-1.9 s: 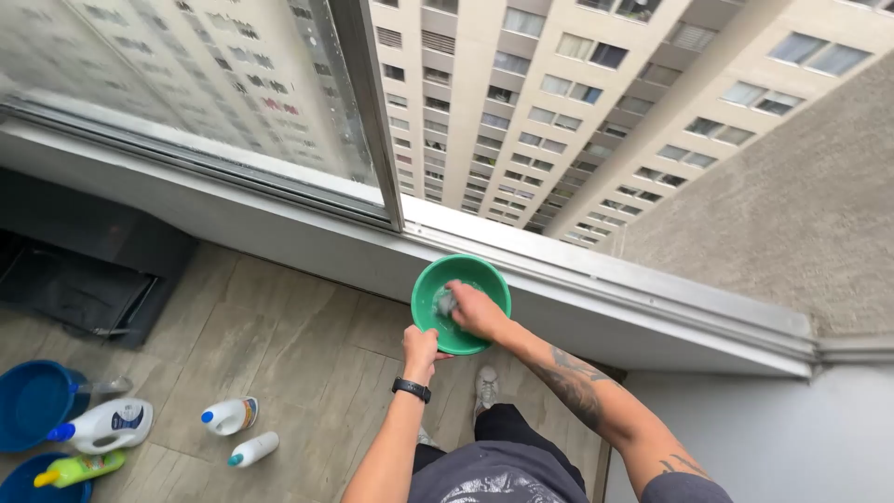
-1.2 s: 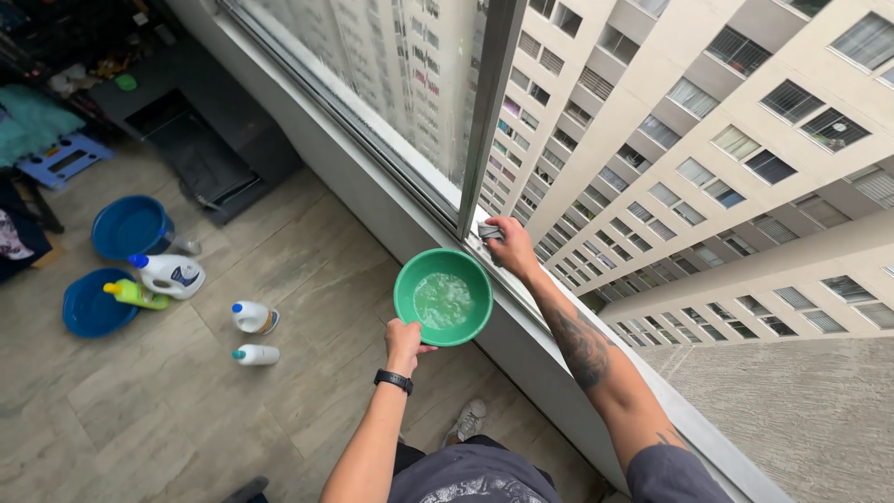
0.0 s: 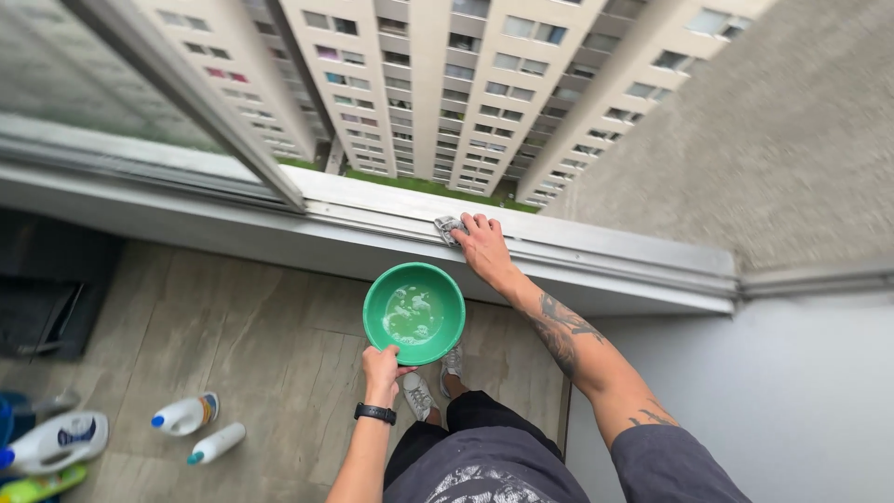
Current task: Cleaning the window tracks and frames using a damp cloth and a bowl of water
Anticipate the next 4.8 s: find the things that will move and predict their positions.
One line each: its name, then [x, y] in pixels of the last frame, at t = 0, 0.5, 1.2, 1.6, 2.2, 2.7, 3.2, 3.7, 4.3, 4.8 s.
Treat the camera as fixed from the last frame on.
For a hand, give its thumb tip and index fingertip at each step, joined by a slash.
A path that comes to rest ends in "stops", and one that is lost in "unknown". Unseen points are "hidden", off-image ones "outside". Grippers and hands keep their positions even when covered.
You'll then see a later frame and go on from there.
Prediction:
green plastic bowl: [413, 313] [477, 324] [557, 330] [529, 329] [497, 321] [516, 323] [489, 320] [394, 310] [342, 295] [336, 287]
grey cleaning cloth: [448, 229] [551, 250] [695, 279] [627, 268] [574, 238] [695, 263] [591, 243] [467, 218] [342, 193] [316, 178]
left hand: [395, 349]/[389, 349] [453, 355]/[447, 351] [536, 359]/[527, 353] [506, 359]/[499, 354] [474, 352]/[470, 350] [493, 350]/[490, 351] [467, 349]/[463, 353] [372, 343]/[370, 343] [336, 335]/[336, 336] [341, 327]/[337, 330]
right hand: [466, 240]/[457, 237] [567, 260]/[554, 258] [712, 291]/[701, 280] [639, 278]/[630, 274] [583, 247]/[574, 243] [703, 279]/[706, 262] [600, 257]/[599, 247] [479, 230]/[470, 218] [347, 203]/[341, 193] [323, 179]/[313, 183]

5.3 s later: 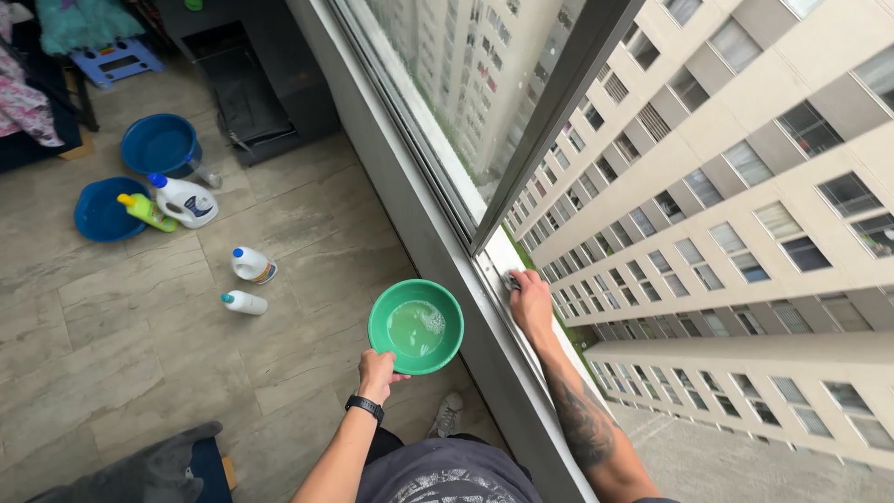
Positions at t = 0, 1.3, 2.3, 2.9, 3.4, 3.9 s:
green plastic bowl: [416, 327] [418, 362] outside outside outside outside
grey cleaning cloth: [513, 281] [530, 367] outside outside outside outside
left hand: [392, 357]/[387, 355] [381, 363]/[381, 360] outside outside outside outside
right hand: [517, 294]/[509, 275] [526, 395]/[522, 361] outside outside outside outside

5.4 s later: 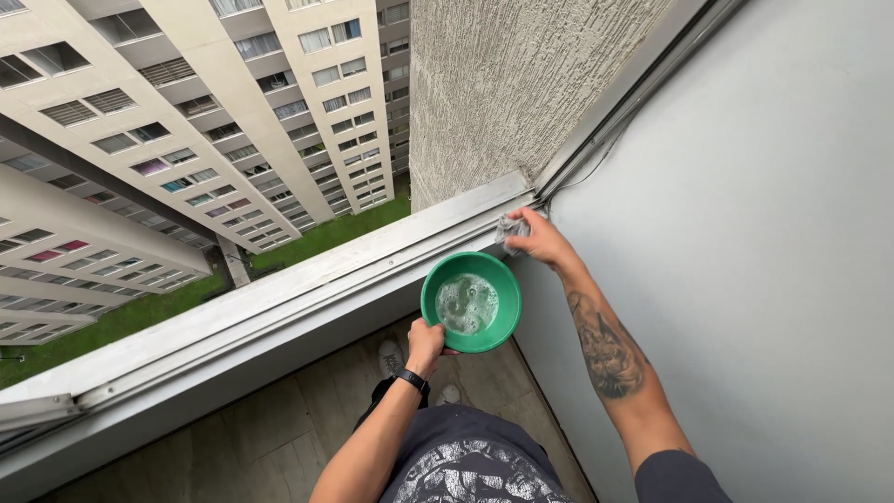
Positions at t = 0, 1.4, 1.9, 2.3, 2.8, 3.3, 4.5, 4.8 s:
green plastic bowl: [471, 302] [376, 374] [299, 444] [292, 463] [315, 435] [384, 374] [482, 318] [491, 351]
grey cleaning cloth: [513, 232] [321, 266] [112, 359] [55, 394] [172, 352] [374, 257] [536, 268] [523, 346]
left hand: [441, 328]/[444, 326] [361, 418]/[365, 412] [286, 494]/[293, 489] outside [302, 484]/[308, 471] [368, 415]/[372, 408] [444, 331]/[450, 334] [453, 357]/[453, 366]
right hand: [499, 244]/[504, 218] [324, 278]/[323, 265] [123, 368]/[110, 358] [70, 396]/[56, 406] [187, 352]/[176, 363] [387, 264]/[374, 269] [536, 274]/[537, 257] [521, 350]/[528, 335]

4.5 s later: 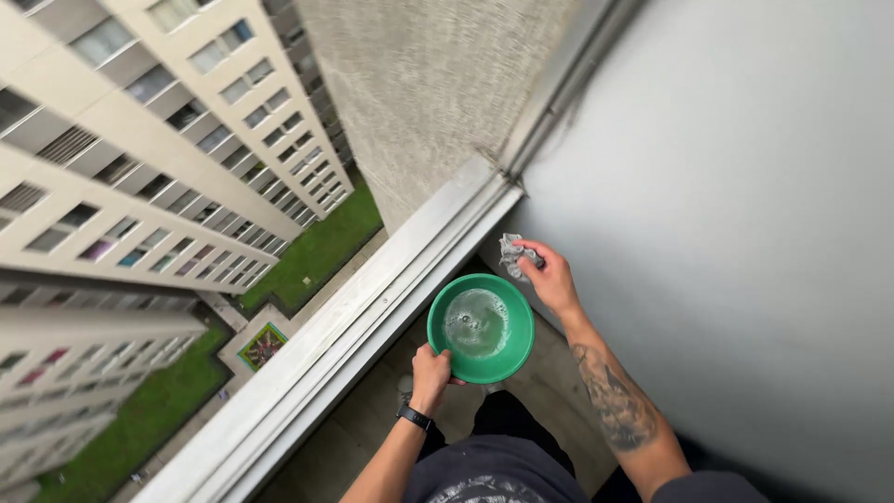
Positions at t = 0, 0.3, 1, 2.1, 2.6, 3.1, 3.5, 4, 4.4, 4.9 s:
green plastic bowl: [481, 328] [501, 347] [528, 351] [510, 336] stops
grey cleaning cloth: [517, 257] [530, 334] [526, 357] [523, 339] [554, 348] [585, 354] [584, 306] [527, 181] [522, 171] [527, 167]
left hand: [447, 355]/[454, 354] [466, 366]/[469, 375] [506, 359]/[508, 357] [523, 329]/[530, 335] [547, 354]/[550, 339] [577, 343]/[583, 339] [572, 303]/[567, 280] [502, 199]/[501, 189] [525, 192]/[533, 175] [530, 185]/[536, 171]
right hand: [519, 264]/[513, 246] [529, 339]/[532, 321] [523, 363]/[525, 353] [520, 351]/[520, 341] [562, 349]/[568, 345] [600, 346]/[606, 348] [610, 294]/[611, 301] [546, 191]/[546, 199] [530, 188]/[530, 198] [536, 178]/[540, 184]

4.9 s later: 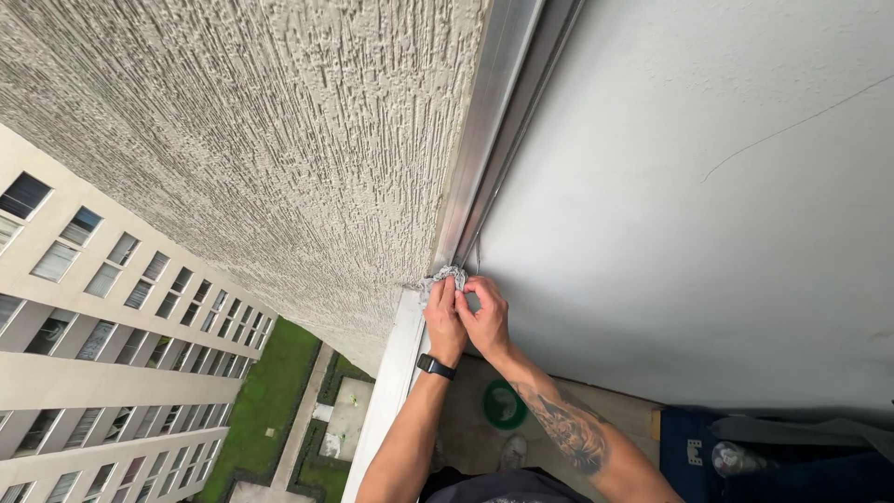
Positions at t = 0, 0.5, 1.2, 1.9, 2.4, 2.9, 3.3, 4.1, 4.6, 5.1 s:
grey cleaning cloth: [446, 281] [450, 258] [461, 235] [448, 278] [441, 305] [445, 324] [445, 338] [446, 323] [454, 296] [494, 173]
left hand: [456, 293]/[454, 277] [452, 260]/[435, 244] [456, 248]/[457, 244] [449, 292]/[446, 288] [452, 317]/[425, 299] [432, 323]/[431, 311] [429, 339]/[428, 324] [441, 339]/[434, 317] [435, 284]/[438, 281] [471, 166]/[480, 155]
right hand: [459, 289]/[465, 293] [470, 247]/[470, 247] [488, 247]/[486, 240] [494, 285]/[497, 269] [506, 309]/[508, 294] [500, 334]/[498, 321] [506, 341]/[503, 327] [505, 341]/[503, 327] [475, 329]/[474, 312] [485, 197]/[491, 205]

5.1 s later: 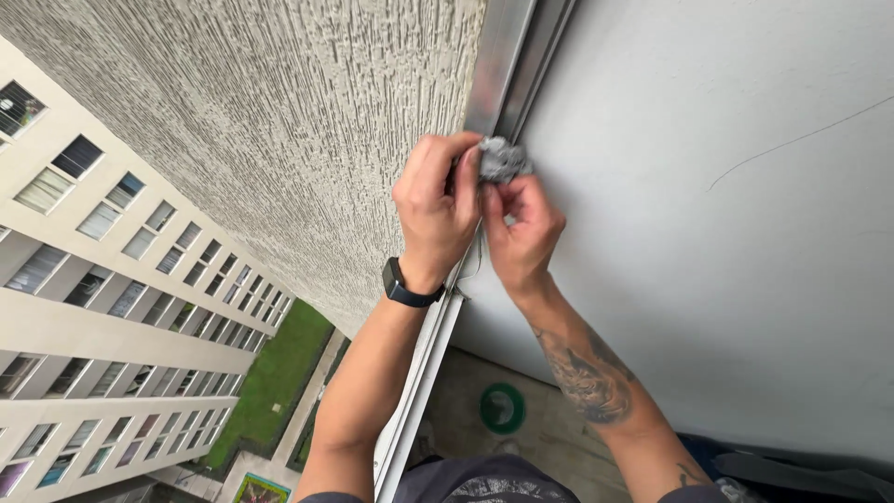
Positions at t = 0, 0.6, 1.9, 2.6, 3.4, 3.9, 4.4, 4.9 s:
grey cleaning cloth: [499, 161] [449, 247] outside [476, 196] outside hidden hidden hidden
left hand: [474, 149]/[483, 139] [445, 263]/[443, 247] [532, 11]/outside [467, 211]/[476, 202] outside unknown
right hand: [489, 185]/[495, 194] [459, 256]/[457, 246] [526, 216]/[529, 198] [485, 295]/[486, 278] outside unknown

